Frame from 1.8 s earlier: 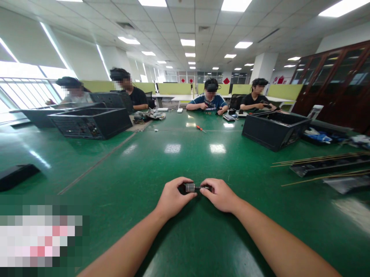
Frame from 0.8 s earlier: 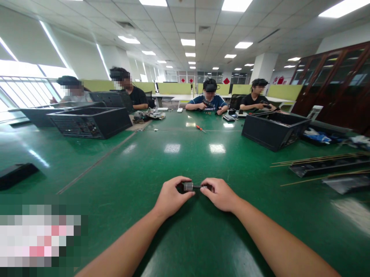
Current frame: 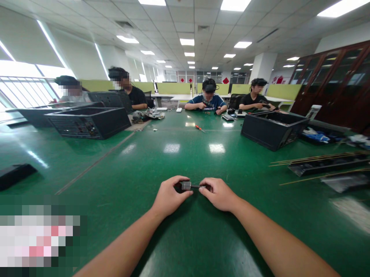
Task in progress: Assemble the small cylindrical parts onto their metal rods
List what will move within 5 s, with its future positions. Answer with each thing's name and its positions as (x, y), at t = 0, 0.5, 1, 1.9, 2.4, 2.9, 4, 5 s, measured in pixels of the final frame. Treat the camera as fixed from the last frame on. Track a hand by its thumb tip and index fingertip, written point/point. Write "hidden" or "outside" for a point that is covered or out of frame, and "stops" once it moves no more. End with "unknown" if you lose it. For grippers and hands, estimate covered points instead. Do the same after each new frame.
metal rod with cylindrical body: (186, 185) (186, 185) (186, 185) (174, 176) (154, 180) (111, 225) (111, 225) (190, 189)
small metal ring: hidden hidden hidden hidden hidden (194, 192) (92, 208) hidden
left hand: (190, 192)/(189, 182) (191, 192)/(190, 182) (190, 191)/(189, 181) (182, 177)/(179, 172) (156, 183)/(154, 179) (122, 234)/(112, 207) (100, 212)/(98, 209) (190, 197)/(194, 188)
right hand: (201, 190)/(199, 190) (200, 191)/(199, 191) (201, 191)/(199, 191) (202, 190)/(200, 189) (201, 189)/(199, 187) (196, 196)/(192, 196) (198, 218)/(186, 210) (202, 197)/(200, 177)

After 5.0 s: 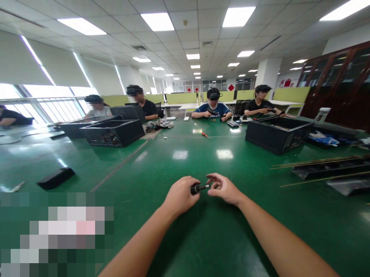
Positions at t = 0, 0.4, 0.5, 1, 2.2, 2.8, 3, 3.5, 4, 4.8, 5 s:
right hand: (207, 195)/(205, 179) (204, 199)/(203, 192) (204, 197)/(203, 193) (204, 196)/(204, 195) (205, 194)/(205, 195) (206, 193)/(206, 194) (207, 193)/(206, 193) (208, 191)/(207, 192) stops

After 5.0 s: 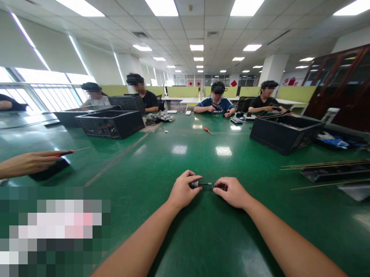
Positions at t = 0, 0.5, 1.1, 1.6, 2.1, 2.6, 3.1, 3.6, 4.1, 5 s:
metal rod with cylindrical body: (195, 184) (189, 177) (140, 215) (139, 218) (139, 218) (139, 218) (139, 218) (145, 214) (204, 185) (202, 186)
black cylindrical housing: (221, 186) (223, 180) (223, 181) hidden hidden hidden hidden (215, 215) (219, 184) (217, 187)
small metal ring: hidden hidden hidden (214, 195) (125, 196) (138, 200) (134, 202) hidden hidden hidden
left hand: (200, 187)/(203, 179) (194, 181)/(192, 174) (142, 219)/(131, 198) (216, 200)/(218, 193) (133, 200)/(131, 194) (138, 205)/(135, 199) (140, 206)/(136, 202) (154, 216)/(153, 204) (207, 190)/(209, 183) (206, 191)/(209, 184)
right hand: (215, 190)/(214, 191) (217, 183)/(217, 182) (216, 183)/(216, 183) (214, 202)/(213, 205) (211, 210)/(202, 203) (212, 213)/(202, 204) (212, 214)/(202, 205) (211, 214)/(201, 203) (213, 193)/(211, 171) (210, 189)/(208, 188)

